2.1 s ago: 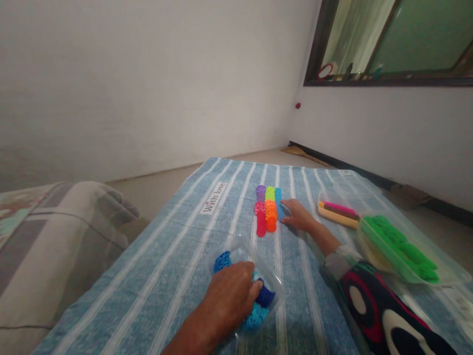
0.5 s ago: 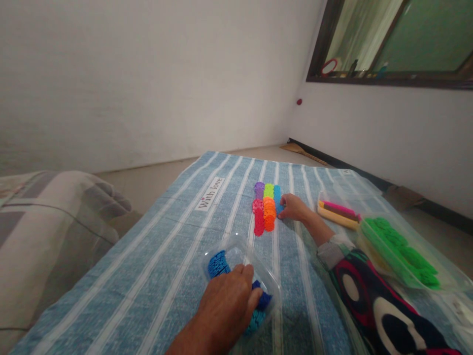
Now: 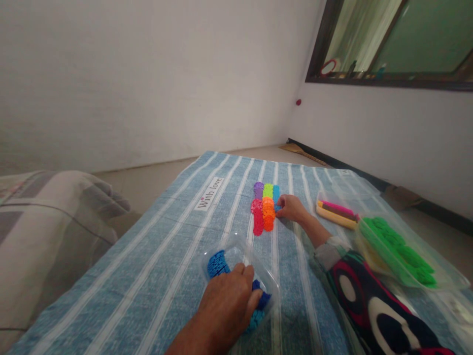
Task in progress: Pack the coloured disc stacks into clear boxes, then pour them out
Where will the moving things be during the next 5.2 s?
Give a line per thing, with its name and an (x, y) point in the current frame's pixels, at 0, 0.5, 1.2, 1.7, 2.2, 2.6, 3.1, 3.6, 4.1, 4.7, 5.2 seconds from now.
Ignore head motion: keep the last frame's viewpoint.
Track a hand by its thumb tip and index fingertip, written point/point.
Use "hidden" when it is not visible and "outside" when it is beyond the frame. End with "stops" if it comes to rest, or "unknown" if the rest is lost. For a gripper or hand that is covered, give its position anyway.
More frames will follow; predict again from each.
small blue disc stack: (278, 207) (282, 208) (236, 257) (233, 258) (233, 261) (233, 266) (240, 270) stops
left hand: (258, 291)/(254, 283) (258, 290)/(254, 284) (260, 295)/(254, 283) (256, 295)/(254, 282) (257, 296)/(255, 273) (259, 294)/(254, 275) (232, 265)/(234, 267) (232, 266)/(236, 245) (234, 269)/(239, 258) (234, 271)/(240, 255) (234, 272)/(239, 263)
right hand: (279, 214)/(279, 208) (284, 213)/(283, 209) (243, 263)/(233, 257) (243, 262)/(231, 256) (243, 265)/(231, 261) (234, 269)/(239, 271) (240, 263)/(243, 270) (251, 262)/(243, 272) (253, 260)/(239, 255) (258, 269)/(244, 256) (259, 275)/(243, 249)

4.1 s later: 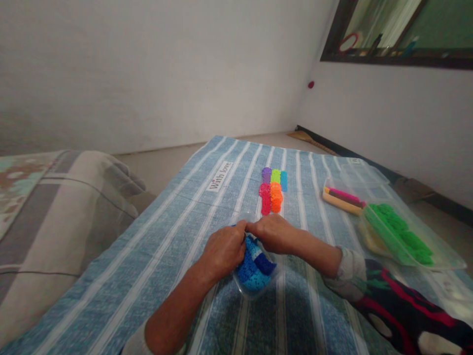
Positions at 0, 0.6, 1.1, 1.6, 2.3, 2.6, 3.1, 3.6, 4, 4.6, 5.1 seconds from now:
left hand: (243, 240)/(246, 233) (242, 242)/(247, 230) (243, 243)/(247, 237) (242, 241)/(245, 238) (242, 242)/(245, 237) (241, 242)/(245, 238) (242, 243)/(246, 243) stops
right hand: (260, 235)/(247, 230) (264, 242)/(251, 231) (265, 246)/(250, 225) (266, 250)/(250, 231) (263, 250)/(249, 224) (262, 250)/(248, 225) (292, 190)/(285, 183) (281, 188)/(282, 182) (280, 189)/(281, 183) (283, 188)/(283, 185) (287, 185)/(288, 182)

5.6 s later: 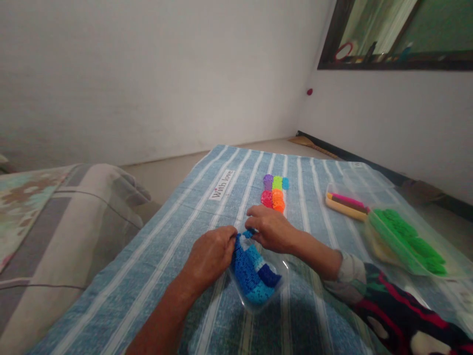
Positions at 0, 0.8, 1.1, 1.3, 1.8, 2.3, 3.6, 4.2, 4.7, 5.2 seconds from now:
clear plastic box of blue discs: (256, 268) (256, 268) (256, 268) (256, 268) (256, 268) (255, 270) (255, 257) (256, 260) (255, 267) (255, 270)
small blue disc stack: (248, 234) (247, 239) (248, 241) stops
small blue disc stack: (285, 183) (285, 183) (285, 183) (285, 183) (285, 183) (285, 183) (283, 181) (284, 182) (261, 212) (243, 239)
left hand: (233, 239)/(237, 243) (236, 245)/(245, 236) (236, 245)/(245, 236) (237, 245)/(244, 237) (237, 244)/(245, 238) (237, 243)/(244, 237) (234, 235)/(238, 228) stops
right hand: (253, 235)/(249, 233) (252, 244)/(246, 233) (256, 239)/(247, 237) (252, 243)/(244, 238) (257, 237)/(243, 240) (255, 226)/(246, 227) (281, 183)/(282, 181) (287, 184)/(287, 183) (265, 215)/(264, 212) (247, 235)/(248, 238)

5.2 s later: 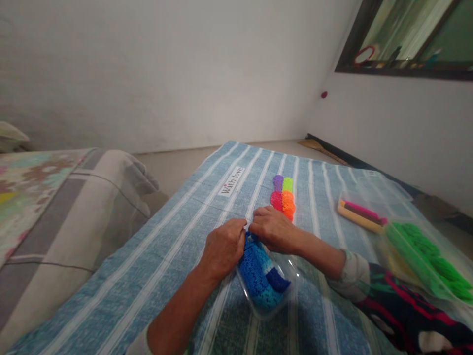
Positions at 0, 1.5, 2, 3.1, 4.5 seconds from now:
clear plastic box of blue discs: (265, 271) (261, 264) (261, 266) (276, 273) (333, 259)
small blue disc stack: (251, 238) (339, 213) stops
left hand: (241, 229)/(247, 226) (238, 221)/(241, 217) (249, 225)/(250, 223) (258, 231)/(259, 229) (307, 232)/(303, 225)
right hand: (256, 234)/(256, 237) (262, 236)/(263, 236) (262, 253)/(264, 221) (299, 254)/(292, 243) (368, 276)/(359, 263)

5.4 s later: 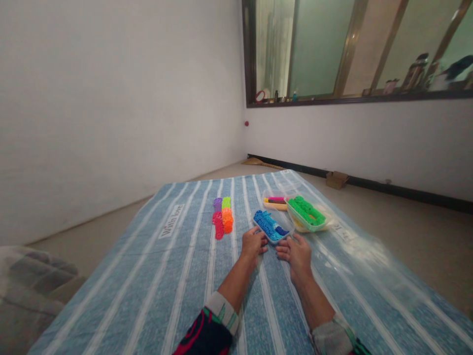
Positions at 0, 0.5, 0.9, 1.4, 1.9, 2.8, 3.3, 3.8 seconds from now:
left hand: (265, 233)/(263, 227) (265, 232)/(263, 226) (261, 245)/(260, 240) (259, 260)/(260, 256) (259, 260)/(260, 257) unknown
right hand: (286, 234)/(291, 232) (275, 244)/(281, 236) (270, 262)/(267, 257) (305, 275)/(306, 279) (297, 274)/(298, 277) (267, 185)/(270, 182) unknown

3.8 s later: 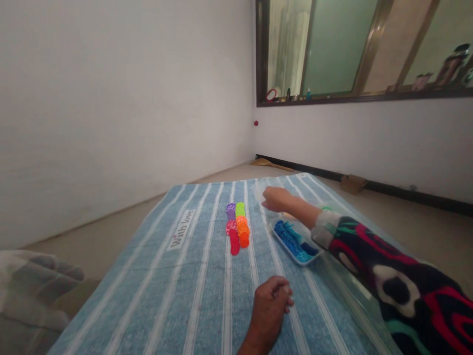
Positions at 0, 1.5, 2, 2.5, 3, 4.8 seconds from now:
empty clear plastic box: hidden (206, 273) (207, 277) (204, 279) (198, 280) hidden
left hand: (288, 286)/(291, 288) (188, 281)/(188, 282) (186, 285)/(188, 284) (184, 284)/(185, 284) unknown

